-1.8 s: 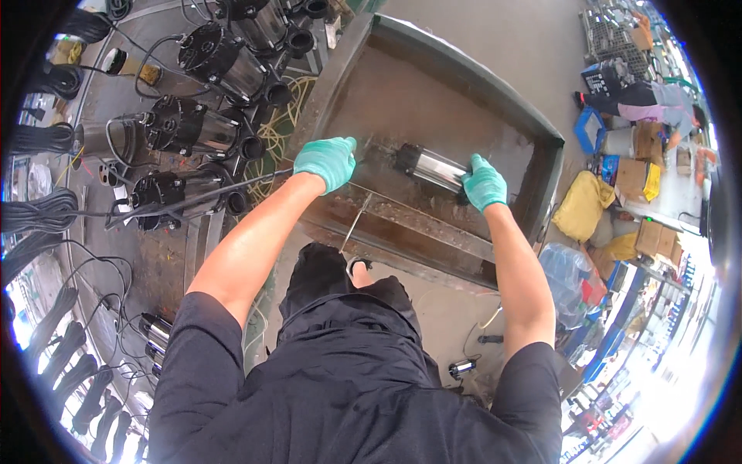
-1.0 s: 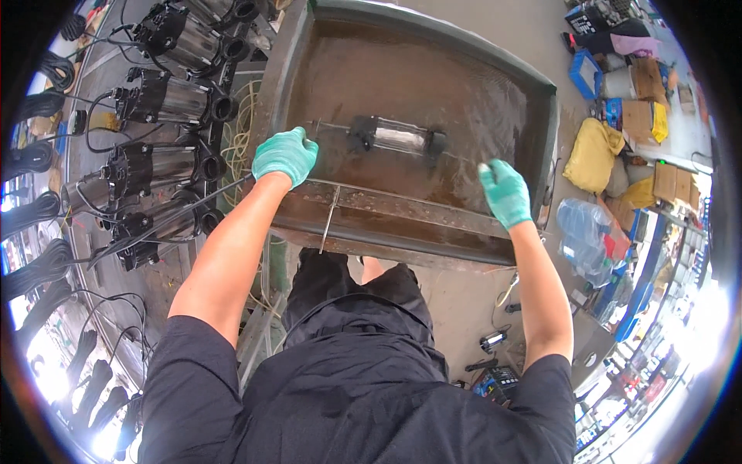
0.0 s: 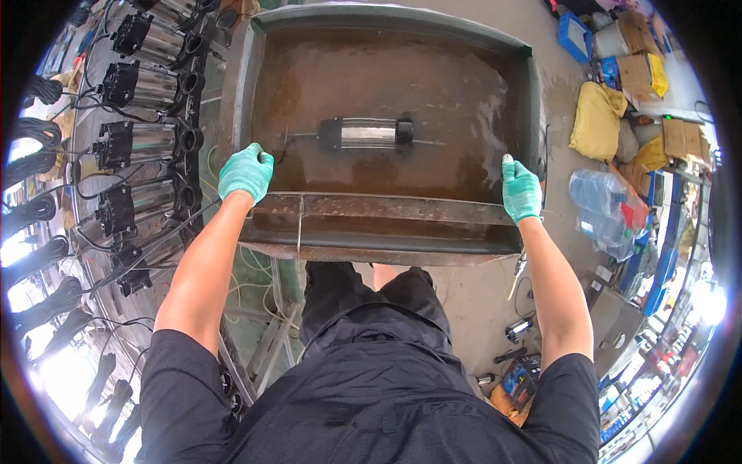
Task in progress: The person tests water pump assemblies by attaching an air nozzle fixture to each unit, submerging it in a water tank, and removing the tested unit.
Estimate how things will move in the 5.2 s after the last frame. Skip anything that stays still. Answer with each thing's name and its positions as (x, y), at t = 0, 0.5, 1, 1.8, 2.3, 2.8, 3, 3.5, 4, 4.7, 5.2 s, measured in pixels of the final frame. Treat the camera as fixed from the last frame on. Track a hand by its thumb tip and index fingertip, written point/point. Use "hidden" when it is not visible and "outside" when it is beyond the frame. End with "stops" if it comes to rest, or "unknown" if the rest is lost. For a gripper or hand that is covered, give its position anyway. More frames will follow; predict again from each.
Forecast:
steel and black water pump: (365, 133) (366, 133) (372, 131) (389, 138) (377, 149) (378, 152) (378, 152) (382, 149) (335, 185) (341, 227) (354, 224)
metal rod air nozzle fixture: (297, 136) (297, 136) (297, 136) (297, 136) (297, 136) (297, 136) (297, 136) (297, 136) (297, 136) (297, 136) (282, 201)
metal T-handle rod tool: (428, 143) (428, 143) (428, 143) (428, 143) (428, 143) (428, 143) (428, 143) (428, 143) (385, 189) (423, 228) (436, 234)
left hand: (263, 154)/(259, 156) (261, 152)/(256, 153) (336, 135)/(329, 127) (378, 132)/(364, 124) (360, 147)/(349, 142) (362, 149)/(351, 144) (363, 150)/(351, 144) (354, 143)/(340, 141) (352, 207)/(322, 215) (390, 253)/(375, 241) (261, 224)/(261, 205)
right hand: (507, 157)/(508, 171) (506, 157)/(507, 171) (504, 156)/(504, 172) (504, 154)/(499, 168) (503, 154)/(498, 169) (503, 155)/(499, 169) (503, 155)/(499, 169) (500, 157)/(502, 167) (404, 214)/(413, 198) (424, 238)/(427, 227) (433, 239)/(438, 247)

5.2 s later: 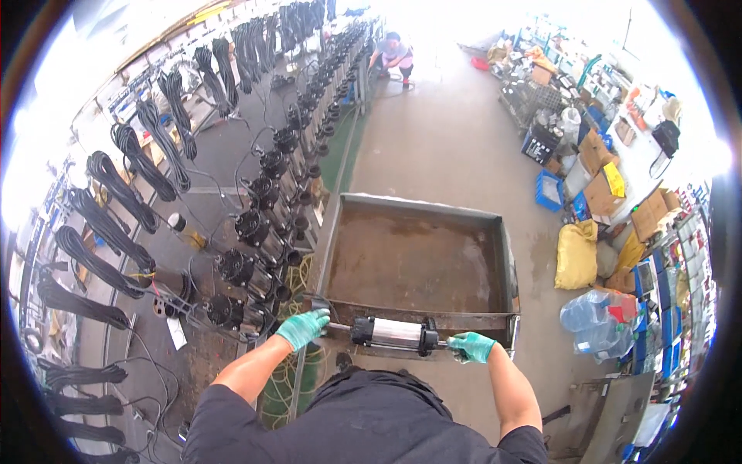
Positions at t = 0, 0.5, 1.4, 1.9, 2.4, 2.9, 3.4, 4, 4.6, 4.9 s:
metal rod air nozzle fixture: (334, 326) (335, 326) (332, 325) (328, 323) (327, 325) (324, 325) (322, 325) (326, 324) (299, 326) (311, 407)
metal T-handle rod tool: (449, 345) (448, 344) (449, 343) (456, 344) (468, 340) (473, 342) (465, 345) (465, 346) (470, 343) (472, 341)
left hand: (323, 331)/(326, 318) (332, 317)/(324, 313) (327, 324)/(326, 319) (324, 320)/(327, 320) (330, 308)/(334, 323) (335, 310)/(338, 327) (334, 317)/(333, 333) (334, 326)/(335, 330) (309, 319)/(311, 337) (308, 408)/(318, 414)
right hand: (447, 341)/(451, 348) (442, 353)/(454, 351) (456, 338)/(452, 338) (459, 334)/(456, 337) (468, 331)/(469, 338) (474, 333)/(474, 341) (465, 338)/(465, 346) (464, 339)/(465, 347) (470, 330)/(470, 339) (466, 320)/(469, 337)

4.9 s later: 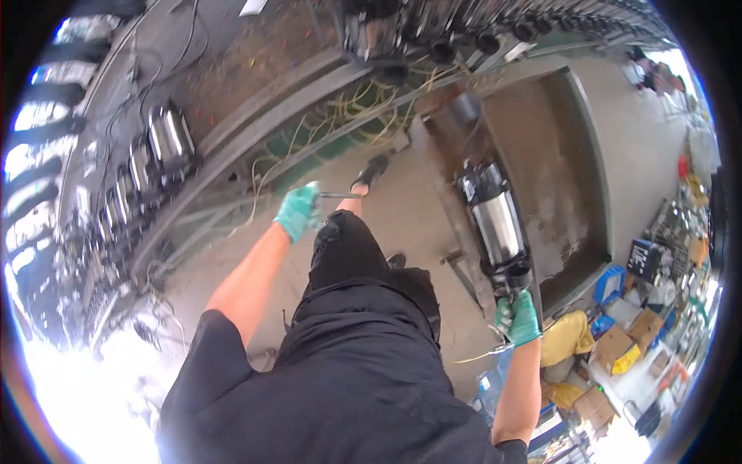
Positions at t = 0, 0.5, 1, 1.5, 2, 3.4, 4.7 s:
metal rod air nozzle fixture: (332, 195) (266, 303) (335, 286) (346, 287) (351, 286) (368, 278) (433, 139)
metal T-handle rod tool: (507, 307) (526, 296) hidden hidden hidden (511, 327) hidden
left hand: (314, 183)/(316, 198) (250, 301)/(256, 314) (315, 283)/(324, 298) (327, 286)/(335, 300) (332, 286)/(340, 299) (351, 281)/(355, 279) (458, 120)/(451, 115)
right hand: (522, 284)/(505, 298) (537, 296)/(515, 298) (560, 308)/(551, 298) (557, 317)/(558, 306) (562, 313)/(554, 304) (503, 330)/(503, 330) (496, 339)/(498, 344)

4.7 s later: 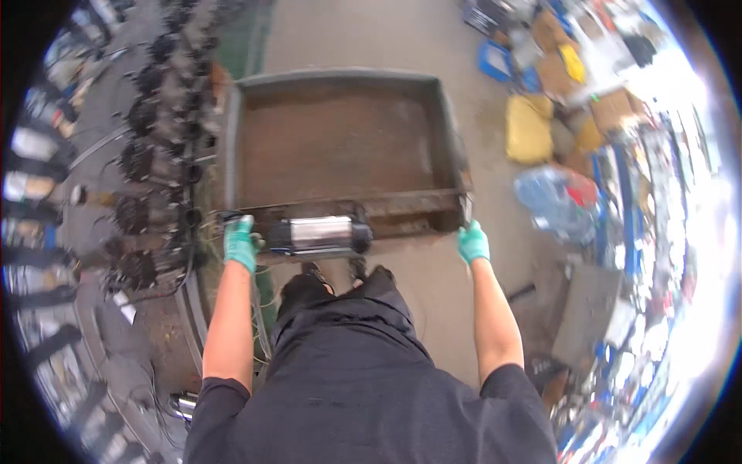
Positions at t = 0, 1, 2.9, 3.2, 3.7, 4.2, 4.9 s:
steel and black water pump: (319, 234) (371, 225) (182, 374) stops
metal rod air nozzle fixture: (257, 241) (323, 235) hidden hidden hidden hidden hidden
thin yellow air hose: hidden hidden hidden hidden (210, 289) (265, 397) (297, 398)
left hand: (248, 216)/(245, 219) (286, 224)/(325, 227) (159, 349)/(147, 337) (232, 231)/(210, 214) (206, 289)/(213, 291) (261, 400)/(267, 402) (301, 403)/(312, 403)
right hand: (463, 231)/(471, 229) (414, 214)/(417, 206) (193, 376)/(195, 373) (239, 347)/(242, 337) (405, 261)/(401, 263) (386, 248)/(386, 251) (362, 269)/(363, 267)

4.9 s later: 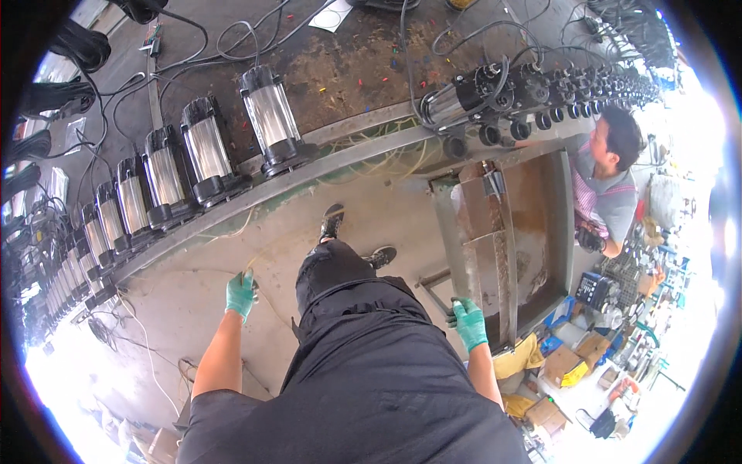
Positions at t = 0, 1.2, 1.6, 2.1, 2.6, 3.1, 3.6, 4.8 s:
steel and black water pump: (454, 104) (454, 104) (454, 104) (454, 104) (454, 104) (458, 106) (524, 272) (480, 248)
thin yellow air hose: (252, 264) (232, 265) (247, 284) (216, 310) (217, 324) (213, 329) hidden hidden
left hand: (250, 272)/(253, 283) (218, 282)/(215, 284) (232, 293)/(240, 293) (200, 325)/(197, 324) (207, 338)/(203, 334) (201, 348)/(199, 348) (186, 308)/(187, 314) (473, 228)/(473, 197)
right hand: (456, 303)/(452, 300) (454, 289)/(451, 285) (464, 290)/(460, 285) (468, 287)/(463, 282) (434, 171)/(436, 162) (448, 167)/(445, 163) (506, 302)/(505, 288) (487, 340)/(487, 344)

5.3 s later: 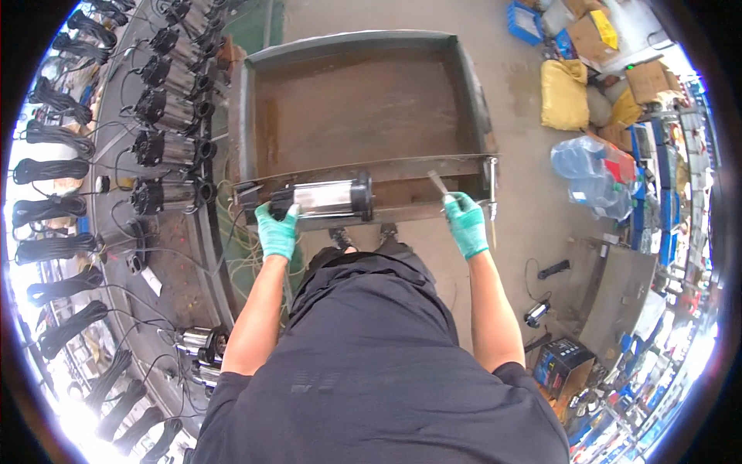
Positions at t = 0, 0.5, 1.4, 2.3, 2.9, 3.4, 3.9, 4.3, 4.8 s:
metal T-handle rod tool: (439, 184) (390, 201) (388, 199) (391, 197) (389, 198) (386, 198) (383, 198) (379, 199) (387, 199)
right hand: (445, 198)/(442, 200) (396, 204)/(396, 196) (397, 189)/(386, 190) (398, 192)/(394, 201) (393, 205)/(387, 194) (397, 185)/(383, 185) (388, 192)/(380, 189) (389, 185)/(383, 188) (391, 195)/(392, 182)

